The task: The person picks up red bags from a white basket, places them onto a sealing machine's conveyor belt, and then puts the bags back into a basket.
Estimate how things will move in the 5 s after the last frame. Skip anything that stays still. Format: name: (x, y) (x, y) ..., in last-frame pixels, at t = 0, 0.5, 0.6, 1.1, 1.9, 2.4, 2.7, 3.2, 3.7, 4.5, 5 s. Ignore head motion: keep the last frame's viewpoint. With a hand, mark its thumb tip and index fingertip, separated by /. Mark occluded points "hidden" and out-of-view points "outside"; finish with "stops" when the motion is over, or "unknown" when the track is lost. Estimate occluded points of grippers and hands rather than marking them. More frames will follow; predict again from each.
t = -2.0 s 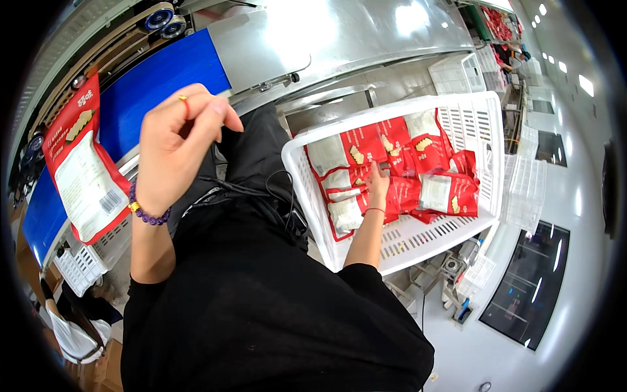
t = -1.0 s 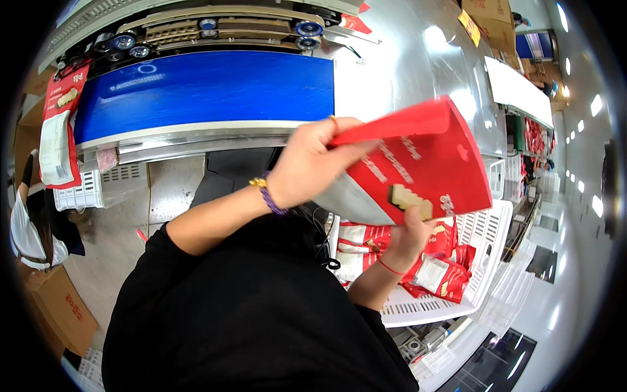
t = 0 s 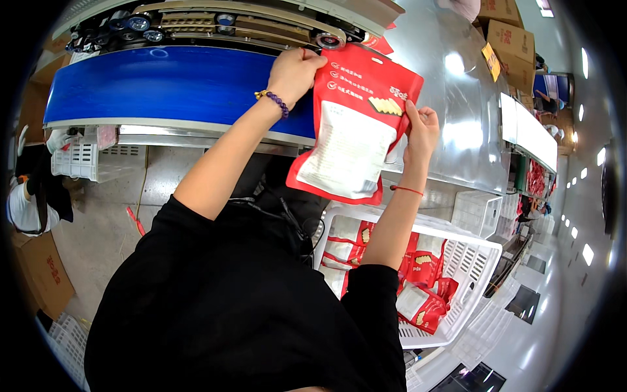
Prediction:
red snack bag: (355, 125) (283, 115) (37, 124) (37, 124) (37, 124) (37, 124) (37, 124) hidden hidden hidden hidden
red snack bag: (351, 230) (351, 230) (351, 230) (351, 230) (420, 258) (360, 192) (365, 157) (365, 140) (365, 163) (340, 206) (340, 206)
red snack bag: (427, 259) (427, 259) (427, 259) (427, 259) (427, 259) (427, 259) (427, 259) (427, 259) (427, 259) (440, 269) (449, 285)
left hand: (325, 57)/(323, 63) (235, 46)/(240, 54) (266, 71)/(272, 80) (353, 161)/(347, 169) (362, 244)/(390, 202) (328, 158)/(326, 154) (352, 101)/(342, 102) (334, 58)/(331, 66) (299, 108)/(302, 112) (390, 213)/(384, 218) (406, 251)/(424, 225)
right hand: (411, 99)/(419, 107) (367, 80)/(370, 81) (396, 140)/(384, 140) (375, 241)/(375, 242) (431, 274)/(443, 264) (400, 183)/(394, 177) (416, 147)/(415, 145) (417, 103)/(427, 114) (406, 108)/(415, 112) (432, 280)/(428, 276) (487, 301)/(488, 290)

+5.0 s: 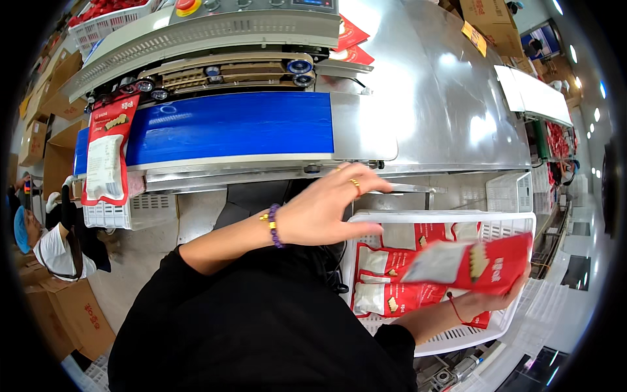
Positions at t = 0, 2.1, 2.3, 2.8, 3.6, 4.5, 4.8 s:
red snack bag: (468, 266) (237, 130) (237, 130) (237, 130) (237, 130) hidden hidden
red snack bag: (453, 304) (453, 304) (453, 304) (461, 295) (431, 231) (363, 184) (371, 152)
left hand: (373, 223)/(387, 185) (308, 172)/(305, 187) (351, 195)/(343, 206) (355, 205)/(349, 213) (385, 238)/(402, 179) (314, 142)/(323, 151) (334, 105)/(334, 112)
right hand: (526, 275)/(525, 260) (410, 166)/(398, 164) (462, 222)/(454, 214) (476, 308)/(479, 312) (453, 250)/(458, 247) (411, 162)/(404, 157) (414, 131)/(410, 134)

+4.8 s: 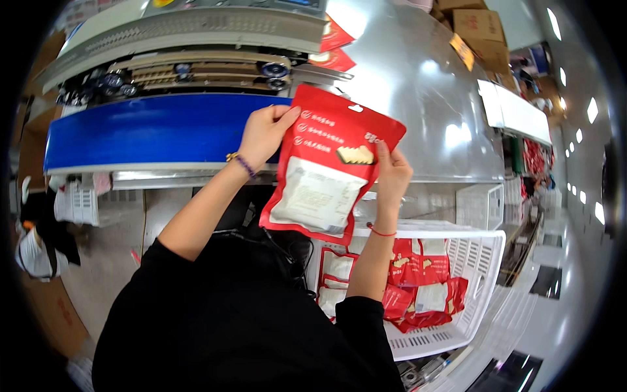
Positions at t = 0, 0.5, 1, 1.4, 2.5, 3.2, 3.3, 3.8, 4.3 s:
red snack bag: (331, 165) (312, 152) (287, 172) (216, 168) (216, 168) (216, 168) (216, 168) hidden hidden
red snack bag: hidden hidden hidden (370, 270) (397, 270) (371, 208) (385, 212) (360, 167) (348, 159)
left hand: (298, 108)/(298, 116) (277, 84)/(274, 91) (221, 127)/(239, 144) (294, 181)/(305, 185) (344, 218)/(375, 196) (346, 211)/(353, 188) (352, 211)/(357, 192) (341, 134)/(327, 134) (324, 95)/(314, 102)
right hand: (382, 140)/(377, 143) (372, 103)/(385, 114) (350, 104)/(364, 113) (414, 225)/(413, 235) (416, 273)/(416, 279) (407, 221)/(466, 200) (380, 221)/(405, 196) (405, 160)/(401, 157) (399, 129)/(407, 136)

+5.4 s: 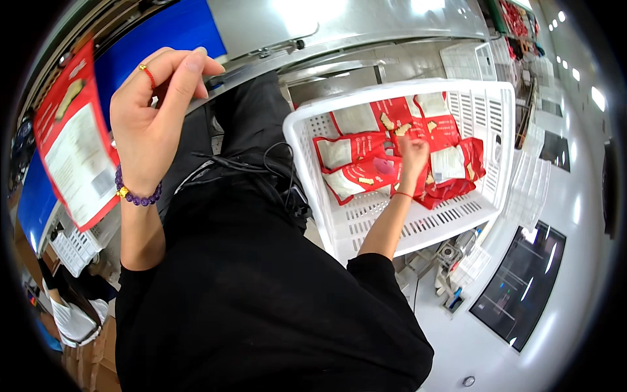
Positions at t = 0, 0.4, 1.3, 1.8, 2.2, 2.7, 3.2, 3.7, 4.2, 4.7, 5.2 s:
red snack bag: (361, 177) (356, 167) (56, 132) (184, 37) (174, 40) (92, 103) (86, 117) (86, 117) (86, 117) (86, 117) hidden
red snack bag: (349, 150) (349, 150) (349, 150) (349, 150) (349, 150) (349, 150) (349, 150) (353, 146) (462, 181) (218, 85) (244, 71)
left hand: (197, 59)/(206, 66) (252, 87)/(257, 87) (237, 85)/(222, 53) outside/(205, 2) outside/(172, 4) (67, 95)/(81, 93) (237, 67)/(243, 77) (244, 90)/(247, 100) (303, 154)/(318, 63) (173, 81)/(180, 64) (205, 50)/(216, 55)
right hand: (401, 129)/(407, 137) (368, 148)/(369, 152) (297, 61)/(316, 29) outside outside outside (407, 125)/(407, 131) (367, 146)/(375, 145) (429, 148)/(435, 154) (314, 94)/(402, 20) (338, 48)/(330, 32)

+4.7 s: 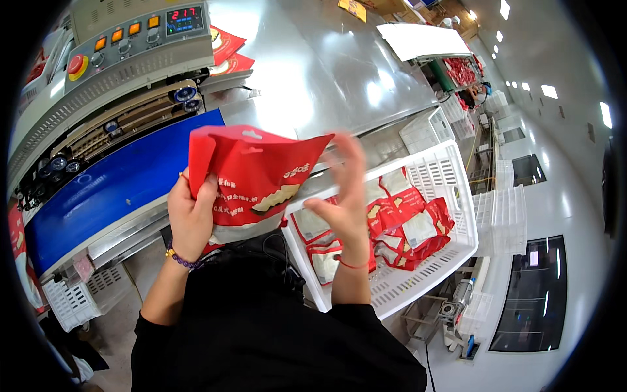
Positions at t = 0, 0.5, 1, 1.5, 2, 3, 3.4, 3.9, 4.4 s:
red snack bag: (253, 181) (268, 178) (252, 146) (223, 154) (137, 175) (137, 175) (137, 175) (137, 175) hidden
red snack bag: (312, 223) (312, 223) (312, 223) hidden hidden (342, 215) (349, 192) (251, 172) (249, 133)
left hand: (212, 176)/(214, 165) (232, 158)/(235, 162) (211, 104)/(215, 115) (170, 121)/(172, 137) (192, 169)/(198, 182) (258, 186)/(257, 198) (302, 206)/(296, 163) (226, 181)/(227, 159) (214, 124)/(212, 124)
right hand: (302, 187)/(346, 134) (313, 156)/(306, 143) (294, 101)/(303, 101) (253, 96)/(268, 98) (323, 145)/(311, 159) (350, 210)/(357, 207) (353, 211)/(361, 191) (275, 190)/(280, 156) (300, 132)/(290, 131)

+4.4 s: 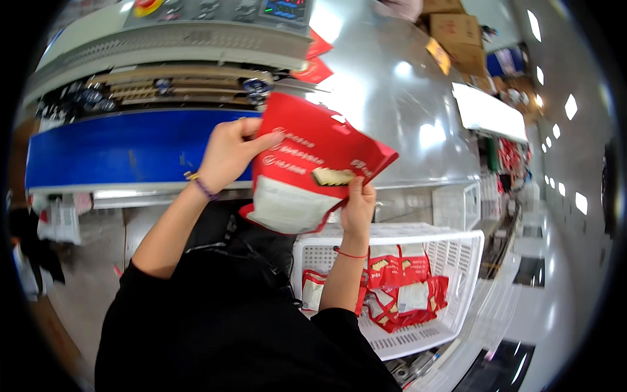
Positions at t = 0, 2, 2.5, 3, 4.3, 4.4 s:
red snack bag: (312, 165) (66, 185) (66, 185) (66, 185) hidden hidden
red snack bag: (384, 267) (384, 267) (393, 261) (425, 281) (314, 195) (313, 196)
left hand: (277, 134)/(273, 130) (116, 373)/(123, 371) unknown
right hand: (355, 174)/(345, 169) (369, 265)/(363, 262) (388, 272)/(383, 271) (454, 294)/(452, 287) (344, 206)/(356, 183) (340, 204)/(352, 183)

